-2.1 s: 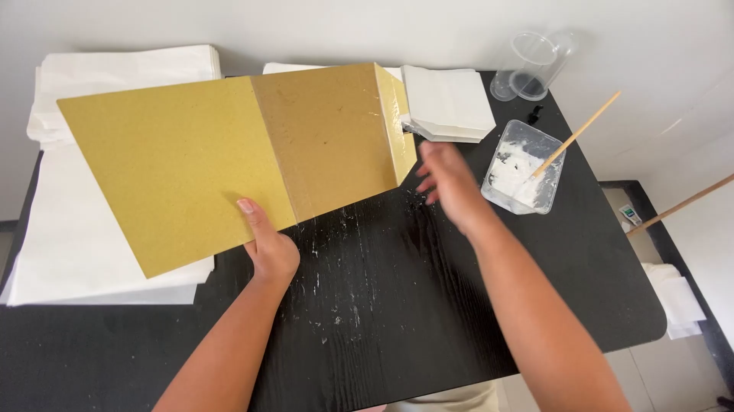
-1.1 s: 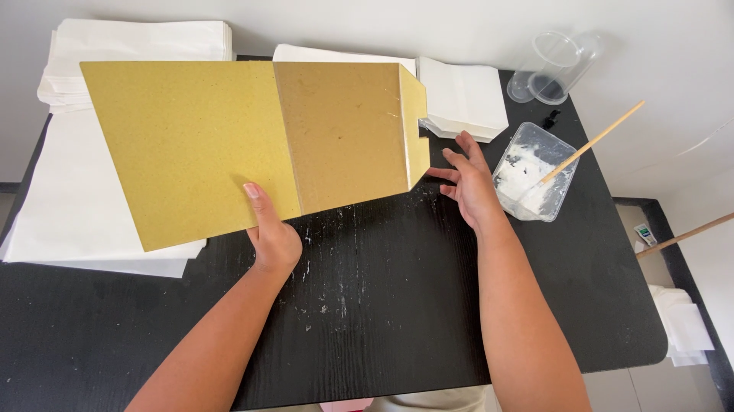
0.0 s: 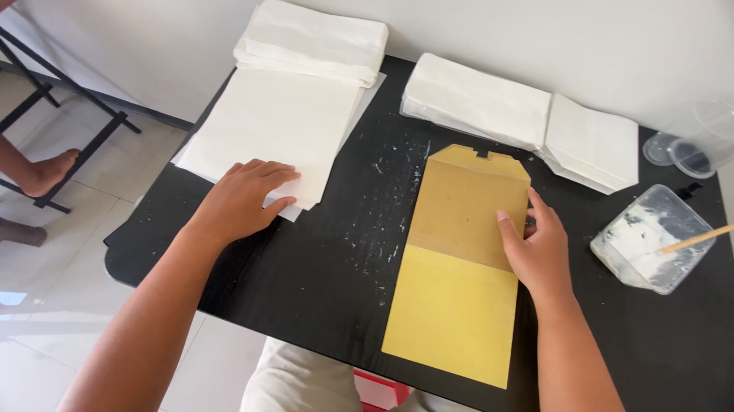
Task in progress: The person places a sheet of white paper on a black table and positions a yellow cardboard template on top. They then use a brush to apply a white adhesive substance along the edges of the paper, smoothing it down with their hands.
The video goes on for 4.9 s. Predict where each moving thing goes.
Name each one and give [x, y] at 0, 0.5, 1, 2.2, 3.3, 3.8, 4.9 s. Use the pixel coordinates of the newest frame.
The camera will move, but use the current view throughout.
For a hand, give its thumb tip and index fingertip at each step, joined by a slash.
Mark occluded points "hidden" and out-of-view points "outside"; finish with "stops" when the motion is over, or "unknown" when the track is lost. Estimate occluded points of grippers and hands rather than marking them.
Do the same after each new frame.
white paper sheet: [279, 132] [261, 124] [254, 111] [240, 107] [207, 81] [194, 86] [483, 207]
left hand: [294, 200]/[297, 177] [290, 191]/[293, 186] [282, 156]/[294, 136] [292, 169]/[297, 166] [244, 107]/[250, 113] [175, 133]/[183, 151] [389, 104]/[389, 102]
right hand: [501, 216]/[530, 194] [486, 223]/[514, 203] [498, 214]/[515, 191] [328, 92]/[327, 92] [314, 57]/[314, 58] [326, 99]/[321, 98] [594, 157]/[598, 148]

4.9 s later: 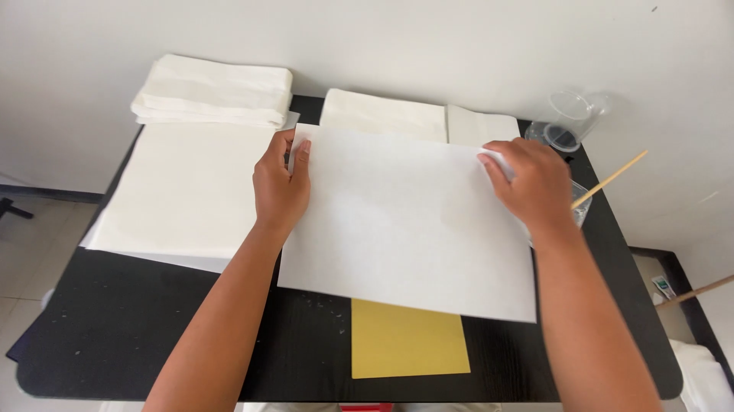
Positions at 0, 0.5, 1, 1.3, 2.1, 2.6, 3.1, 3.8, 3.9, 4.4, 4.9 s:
yellow cardboard template: [407, 326] [407, 326] [402, 310] [426, 317] [301, 224] [308, 241] [367, 279] [377, 283] [377, 282] [380, 283] [387, 283]
white paper sheet: [407, 220] [397, 217] [401, 219] [398, 230] [408, 217] [392, 226] [425, 226] [392, 219] stops
left hand: [303, 145]/[303, 142] [307, 145]/[331, 152] [324, 166]/[342, 159] [331, 171]/[338, 158] [234, 133]/[237, 130] [245, 126]/[248, 119] [344, 165]/[348, 162] [364, 185]/[363, 187] stops
right hand: [485, 156]/[486, 149] [416, 219]/[415, 193] [417, 218]/[419, 193] [416, 226]/[414, 197] [418, 225]/[418, 194] [420, 224]/[424, 192] [435, 210]/[450, 189] [437, 206]/[449, 186] [438, 206]/[448, 186] [440, 206]/[447, 185] [445, 200]/[446, 184]

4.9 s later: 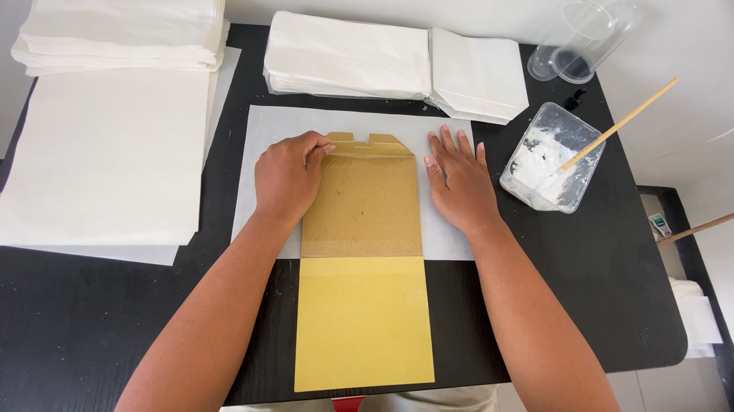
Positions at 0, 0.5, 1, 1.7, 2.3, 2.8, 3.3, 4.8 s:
white paper sheet: [359, 183] [357, 185] [356, 185] [356, 185] [356, 185] [356, 185] [356, 184] [322, 184]
left hand: [324, 145]/[327, 153] [325, 145]/[328, 154] [327, 148]/[331, 155] [328, 150]/[332, 157] [328, 150]/[333, 156] [376, 204]/[382, 146] [386, 219]/[380, 159] [358, 200]/[366, 158]
right hand: [427, 158]/[429, 136] [423, 158]/[426, 135] [419, 157]/[426, 135] [411, 164]/[425, 135] [410, 166]/[425, 135] [409, 165]/[425, 136] [434, 154]/[449, 130] [374, 180]/[360, 132]

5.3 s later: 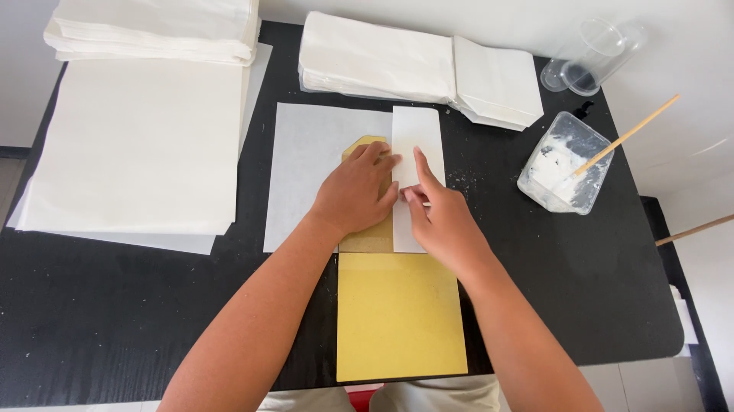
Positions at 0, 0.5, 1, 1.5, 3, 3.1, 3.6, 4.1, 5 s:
white paper sheet: [361, 177] [367, 175] [373, 179] [365, 179] [375, 192] [370, 191] [380, 194] [369, 192] [373, 193]
left hand: [396, 184]/[395, 161] [403, 198]/[401, 160] [437, 247]/[455, 220] [451, 159]/[445, 126] [458, 197]/[454, 158] [460, 174]/[452, 137] [448, 248]/[451, 202] [459, 187]/[450, 143] [452, 211]/[459, 178]
right hand: [411, 200]/[416, 152] [446, 270]/[446, 239] [443, 274]/[443, 242] [443, 275]/[445, 242] [451, 287]/[451, 254] stops

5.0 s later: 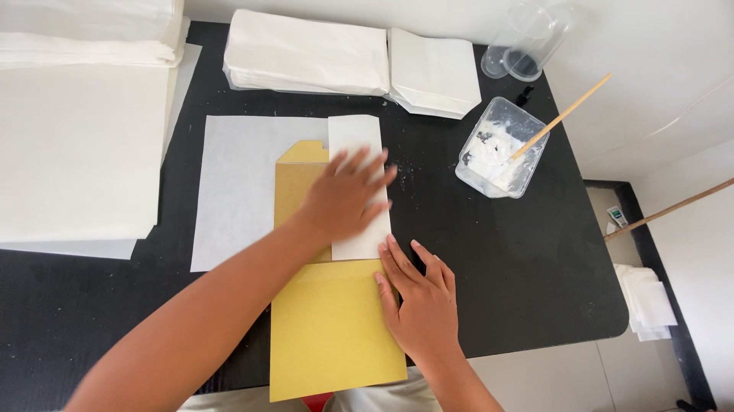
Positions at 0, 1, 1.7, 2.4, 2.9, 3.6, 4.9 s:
white paper sheet: [307, 189] [294, 186] [294, 186] [294, 186] [294, 186] [297, 188] [333, 196]
left hand: [387, 203]/[393, 170] [333, 266]/[339, 262] [330, 265]/[339, 259] [322, 260]/[330, 258] [249, 204]/[213, 169] [232, 163]/[232, 163] [329, 168]/[324, 183]
right hand: [382, 277]/[381, 247] [351, 163]/[370, 144] [329, 160]/[338, 131] [323, 162]/[341, 127] [321, 165]/[342, 130] [326, 160]/[342, 129] [342, 160]/[343, 129]

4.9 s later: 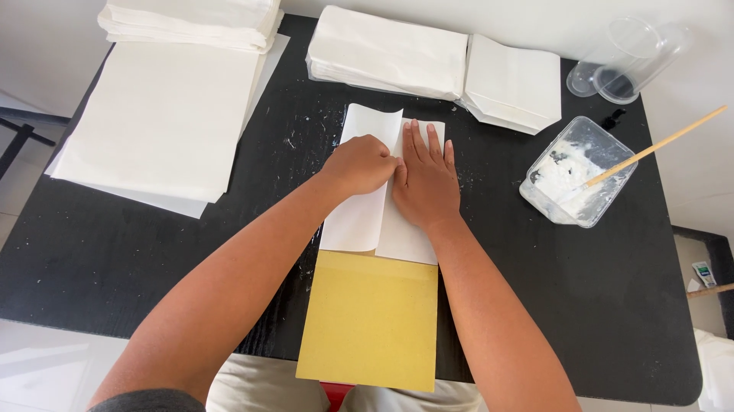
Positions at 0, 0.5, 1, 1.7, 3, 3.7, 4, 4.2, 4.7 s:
yellow cardboard template: [376, 263] [376, 263] [376, 263] [376, 263] [376, 263] [376, 263] [376, 263] [377, 266] [427, 293]
white paper sheet: [384, 195] [387, 193] [387, 189] [384, 184] [384, 185] [383, 184] [381, 181] [385, 184] [433, 209]
left hand: [385, 167]/[378, 181] [378, 196]/[382, 194] [390, 214]/[394, 171] [397, 219]/[395, 171] [385, 218]/[390, 182] [384, 218]/[386, 182] [390, 224]/[398, 176] [395, 226]/[402, 178] [445, 253]/[453, 202]
right hand: [399, 160]/[405, 130] [402, 159]/[406, 129] [399, 153]/[407, 127] [394, 153]/[408, 125] [327, 116]/[338, 104] [327, 120]/[339, 107] [344, 292]/[342, 233] [374, 383]/[360, 346] outside/[419, 397]

